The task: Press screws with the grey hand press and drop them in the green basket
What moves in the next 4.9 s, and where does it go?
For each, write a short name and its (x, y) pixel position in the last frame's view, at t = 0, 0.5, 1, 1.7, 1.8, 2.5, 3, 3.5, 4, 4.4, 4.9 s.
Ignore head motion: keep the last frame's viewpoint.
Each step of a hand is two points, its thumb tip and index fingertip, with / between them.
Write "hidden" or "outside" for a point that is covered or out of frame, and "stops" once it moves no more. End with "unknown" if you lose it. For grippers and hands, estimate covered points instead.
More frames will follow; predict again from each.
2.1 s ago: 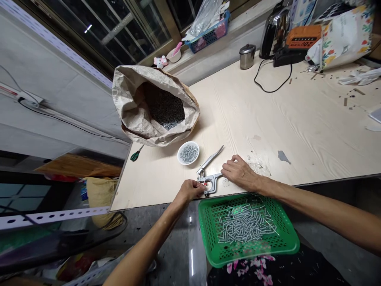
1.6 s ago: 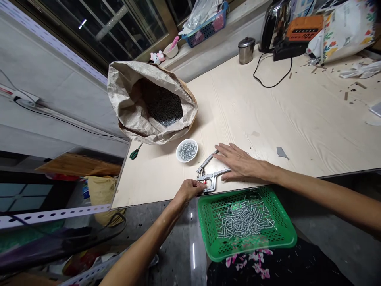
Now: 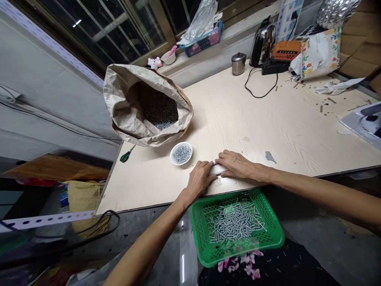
grey hand press: (215, 171) (202, 175) (203, 169) (203, 169) (203, 169) (203, 169) (203, 169) (203, 169) (202, 170) (202, 171) (202, 176)
left hand: (216, 173)/(216, 166) (199, 184)/(194, 190) (192, 186)/(192, 190) (180, 154)/(180, 153) (180, 155)/(181, 153) (191, 179)/(190, 177) (187, 179)/(189, 178) (186, 180)/(191, 181) (198, 176)/(196, 182) (199, 178)/(196, 183) (202, 187)/(196, 190)
right hand: (220, 173)/(219, 167) (216, 170)/(216, 171) (216, 162)/(217, 164) (216, 163)/(217, 164) (216, 163)/(217, 164) (216, 163)/(218, 164) (217, 162)/(218, 164) (217, 162)/(218, 164) (216, 164)/(219, 168) (216, 164)/(218, 169) (216, 168)/(218, 172)

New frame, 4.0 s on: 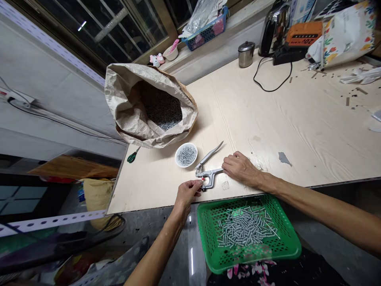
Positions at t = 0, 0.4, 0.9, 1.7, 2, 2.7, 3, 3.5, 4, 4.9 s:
grey hand press: (209, 172) (208, 173) (209, 179) (210, 181) (210, 180) (225, 171) (223, 171) (210, 179) (208, 176) (208, 176)
small silver screw: (202, 183) (203, 184) (203, 190) (204, 193) (204, 192) (204, 191) (204, 190) (204, 189) (200, 182) hidden
left hand: (204, 180)/(203, 185) (206, 182)/(202, 186) (210, 191)/(203, 193) (211, 194)/(204, 196) (211, 194)/(203, 197) (228, 178)/(227, 161) (228, 169)/(225, 173) (203, 185)/(198, 194) (200, 182)/(198, 188) (183, 151)/(184, 151)
right hand: (224, 166)/(227, 170) (224, 167)/(226, 172) (223, 170)/(225, 175) (228, 184)/(213, 161) (225, 180)/(212, 163) (234, 177)/(229, 165) (228, 167)/(229, 169) (225, 178)/(225, 177) (222, 174)/(224, 175) (223, 174)/(225, 176)

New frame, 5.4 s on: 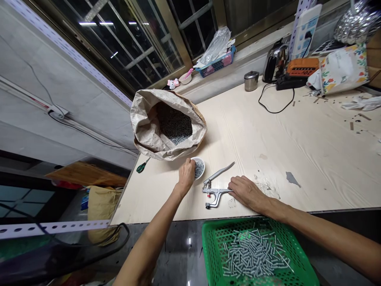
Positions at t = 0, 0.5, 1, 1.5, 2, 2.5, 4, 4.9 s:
grey hand press: (215, 191) (215, 191) (215, 191) (215, 192) (215, 196) (216, 197) (231, 188) (217, 187)
small silver screw: hidden hidden (201, 182) (208, 200) (209, 208) (209, 209) hidden hidden
left hand: (194, 165)/(195, 165) (189, 171)/(192, 172) (200, 181)/(200, 184) (209, 200)/(208, 203) (214, 208)/(209, 212) (214, 209)/(207, 214) (232, 192)/(230, 187) (209, 215)/(209, 216)
right hand: (230, 191)/(232, 192) (230, 190)/(233, 192) (230, 190)/(233, 193) (230, 189)/(234, 194) (229, 192)/(232, 196) (232, 202)/(220, 173) (235, 191)/(234, 185) (231, 182)/(234, 184)

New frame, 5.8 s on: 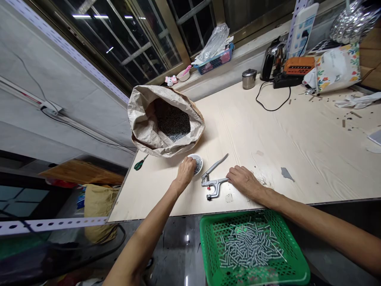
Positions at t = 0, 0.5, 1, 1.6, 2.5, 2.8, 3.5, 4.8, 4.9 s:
grey hand press: (214, 183) (214, 183) (214, 183) (214, 183) (215, 189) (217, 190) (218, 191) (230, 185) (229, 185)
small silver screw: hidden hidden hidden (207, 192) (209, 200) (212, 203) (213, 203) hidden hidden
left hand: (194, 164)/(195, 166) (194, 166)/(195, 169) (192, 166)/(193, 166) (209, 191)/(207, 195) (216, 201)/(207, 203) (218, 204)/(210, 206) (220, 203)/(210, 206) (233, 189)/(231, 184) (232, 189)/(230, 187)
right hand: (229, 177)/(231, 180) (229, 177)/(231, 180) (229, 177)/(231, 180) (228, 179)/(229, 183) (228, 181)/(230, 185) (226, 180)/(227, 182) (231, 194)/(220, 168) (235, 185)/(236, 186) (233, 184)/(235, 187)

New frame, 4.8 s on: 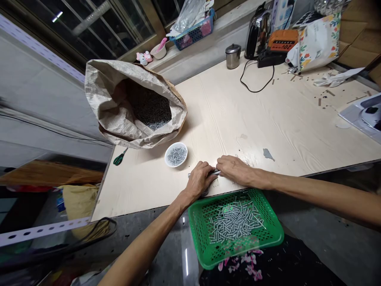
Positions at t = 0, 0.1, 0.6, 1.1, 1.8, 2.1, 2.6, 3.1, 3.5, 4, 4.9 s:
grey hand press: (215, 172) (214, 172) (202, 179) (198, 173) (196, 173) (196, 173) (197, 173) (196, 175) (197, 178) (198, 179) (209, 172)
small silver screw: hidden hidden hidden hidden hidden hidden (184, 175) (190, 184) (191, 188) (192, 192) hidden
left hand: (218, 175)/(216, 171) (217, 175)/(215, 174) (193, 181)/(189, 189) (192, 181)/(190, 188) (179, 160)/(179, 164) (182, 157)/(181, 160) (188, 177)/(187, 175) (191, 183)/(190, 184) (197, 187)/(192, 191) (199, 190)/(193, 193) (210, 177)/(209, 161)
right hand: (219, 171)/(221, 172) (218, 170)/(220, 173) (214, 175)/(216, 175) (209, 167)/(212, 170) (209, 168)/(212, 170) (209, 167)/(212, 168) (210, 168)/(214, 172) (210, 169)/(215, 174) (210, 172)/(213, 175) (212, 180)/(200, 159) (215, 178)/(209, 165)

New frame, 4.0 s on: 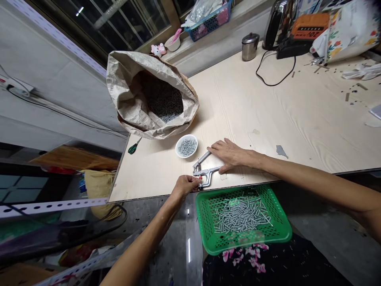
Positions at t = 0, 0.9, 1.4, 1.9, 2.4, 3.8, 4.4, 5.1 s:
grey hand press: (206, 171) (217, 165) (216, 165) (204, 170) (212, 161) (206, 162) stops
small silver screw: (200, 182) hidden hidden (195, 176) hidden hidden hidden hidden
small silver screw: hidden hidden hidden hidden hidden hidden (191, 158) (200, 160)
left hand: (207, 180)/(201, 184) (218, 169)/(218, 154) (216, 168)/(216, 157) (194, 177)/(195, 180) (207, 187)/(208, 190) (182, 148)/(180, 150) (192, 158)/(192, 161) (206, 160)/(205, 162)
right hand: (220, 173)/(209, 152) (223, 171)/(218, 158) (221, 167)/(218, 161) (217, 163)/(218, 166) (225, 153)/(225, 156) (223, 155)/(221, 156) (222, 155)/(223, 158) (203, 157)/(203, 160)

